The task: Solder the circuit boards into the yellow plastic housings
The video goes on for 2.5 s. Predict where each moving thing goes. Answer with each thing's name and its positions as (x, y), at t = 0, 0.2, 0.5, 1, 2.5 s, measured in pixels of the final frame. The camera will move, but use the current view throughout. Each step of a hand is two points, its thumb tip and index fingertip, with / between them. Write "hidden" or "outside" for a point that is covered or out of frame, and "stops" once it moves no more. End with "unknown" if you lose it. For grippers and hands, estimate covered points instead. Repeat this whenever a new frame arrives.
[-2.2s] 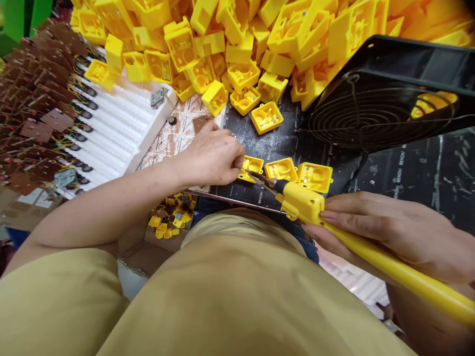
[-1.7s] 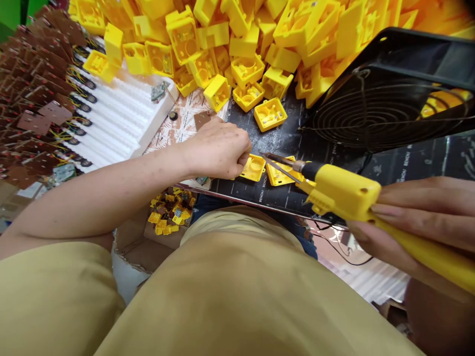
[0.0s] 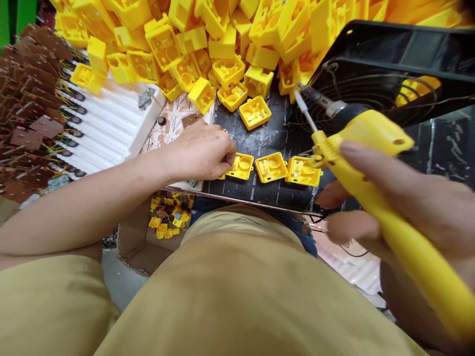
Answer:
yellow soldering gun: hidden (327, 151) (287, 145) (280, 140) (294, 191)
yellow plastic housing: (223, 174) (220, 166) (209, 168) (194, 170) (194, 170)
yellow plastic housing: (240, 166) (240, 166) (241, 171) (216, 173) (216, 173)
yellow plastic housing: (271, 167) (271, 167) (267, 170) (250, 164) (244, 152)
yellow plastic housing: (304, 171) (299, 166) (284, 169) (267, 172) (283, 164)
brown circuit board with wires: hidden (207, 171) (197, 170) (183, 170) (183, 170)
brown circuit board with wires: (190, 120) (190, 120) (190, 120) (185, 131) hidden
left hand: (228, 160)/(223, 165) (226, 149)/(225, 153) (240, 184)/(250, 161) (192, 135)/(200, 139) (226, 151)/(224, 155)

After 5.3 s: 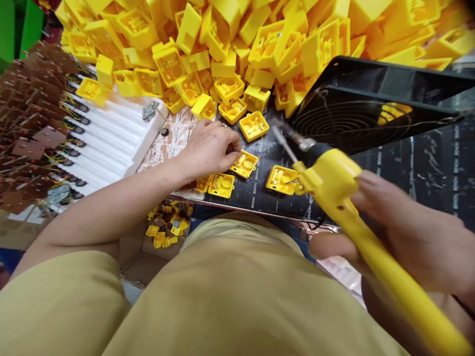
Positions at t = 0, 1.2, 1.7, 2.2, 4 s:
yellow soldering gun: (332, 184) (304, 155) (351, 176) hidden (316, 181)
yellow plastic housing: (202, 184) (202, 184) hidden hidden (199, 167)
yellow plastic housing: (245, 163) (240, 149) stops
yellow plastic housing: (282, 179) (257, 179) (254, 173) stops
small grey-green wired circuit board: (148, 111) (136, 91) hidden hidden (215, 149)
left hand: (234, 152)/(233, 154) (141, 80)/(137, 86) (236, 170)/(235, 176) (239, 167)/(236, 174) (218, 162)/(220, 150)
right hand: (304, 226)/(333, 179) (262, 193)/(265, 174) (303, 219)/(310, 195) unknown

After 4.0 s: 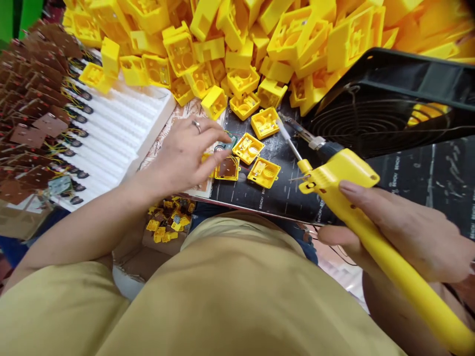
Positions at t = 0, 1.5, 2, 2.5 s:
yellow soldering gun: (341, 185) (285, 134) (308, 170) (334, 211)
yellow plastic housing: (263, 173) (247, 172) (260, 173) (257, 172)
left hand: (229, 158)/(229, 146) (250, 159)/(254, 163) (256, 156)/(259, 163) (248, 160)/(244, 165)
right hand: (316, 217)/(347, 175) (250, 166)/(254, 150) unknown

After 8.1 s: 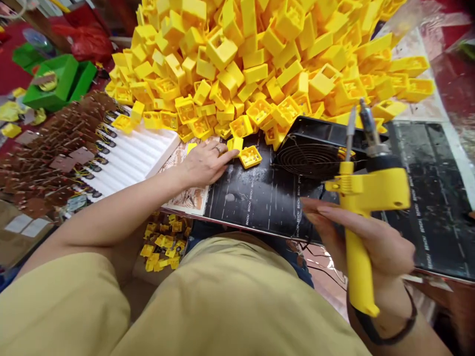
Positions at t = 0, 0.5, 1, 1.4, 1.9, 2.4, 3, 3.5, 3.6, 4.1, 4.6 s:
yellow soldering gun: (364, 193) (245, 144) (260, 175) (273, 183) (264, 184) (271, 180) (273, 184) (277, 182) (275, 182) (273, 184) (278, 184)
yellow plastic housing: (250, 156) (241, 161) (251, 192) (252, 217) (253, 205) (264, 203) (266, 205) (269, 208) stops
yellow plastic housing: (235, 144) (225, 158) (219, 192) (232, 203) (232, 203) (248, 197) (252, 199) stops
yellow plastic housing: hidden (188, 156) (188, 156) (188, 156) (204, 183) (216, 194) (230, 198) stops
yellow plastic housing: hidden (179, 165) (179, 165) (179, 165) (179, 165) (179, 165) (179, 165) (179, 165) (206, 183) (206, 191) (212, 193)
yellow plastic housing: hidden (175, 150) (175, 150) (175, 150) (175, 150) (175, 150) (175, 150) (175, 150) (175, 150) (175, 150) (191, 174)
left hand: (225, 165)/(235, 152) (227, 165)/(232, 152) (219, 202)/(221, 175) (220, 199)/(223, 173) (208, 190)/(219, 172) (228, 208)/(224, 176) (229, 210)/(230, 184) (205, 175)/(208, 149) (204, 182)/(207, 161) (206, 197)/(222, 180) (189, 178)/(189, 167)
right hand: (307, 213)/(306, 209) (243, 169)/(236, 163) (251, 204)/(248, 197) (249, 234)/(255, 206) (246, 222)/(247, 202) (255, 209)/(251, 196) (257, 209)/(252, 198) (257, 214)/(258, 199) (257, 213)/(257, 198) (257, 210)/(256, 201) (261, 211)/(258, 199)

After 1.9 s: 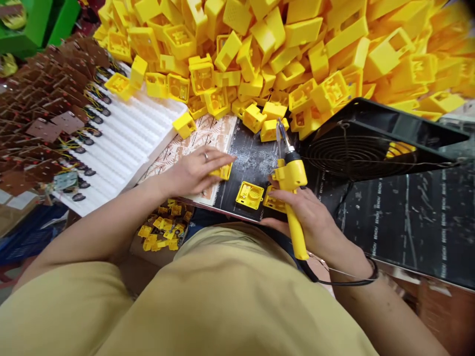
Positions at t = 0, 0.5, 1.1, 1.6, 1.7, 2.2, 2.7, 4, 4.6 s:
yellow soldering gun: (291, 177) (300, 173) (301, 177) (306, 176) (304, 175) (301, 178) (307, 178) (311, 179) (306, 176)
yellow plastic housing: (275, 199) (286, 198) (289, 200) (292, 204) (291, 204) (290, 205) (292, 204) (294, 205) (292, 200)
yellow plastic housing: (249, 195) (269, 190) (272, 192) stops
yellow plastic housing: (221, 170) (233, 184) (248, 189) stops
yellow plastic housing: (189, 145) (189, 145) (189, 145) (189, 145) (219, 169) (219, 178) (226, 182) stops
yellow plastic housing: (184, 125) (184, 125) (184, 125) (184, 125) (184, 125) (184, 125) (201, 157) (207, 173) (207, 173)
yellow plastic housing: (120, 86) (120, 86) (120, 86) (120, 86) (120, 86) (120, 86) (120, 86) (133, 85) (155, 87)
left hand: (221, 177)/(235, 158) (243, 200)/(240, 162) (243, 201)/(247, 173) (223, 160)/(228, 128) (219, 168)/(222, 143) (219, 186)/(237, 168) (199, 162)/(198, 148) (156, 99)/(123, 60) (160, 98)/(160, 76)
right hand: (263, 217)/(269, 195) (273, 203)/(274, 189) (275, 203)/(274, 191) (275, 208)/(281, 192) (274, 208)/(280, 192) (276, 205)/(278, 195) (279, 206)/(282, 194) (281, 203)/(286, 188) (281, 199)/(281, 185)

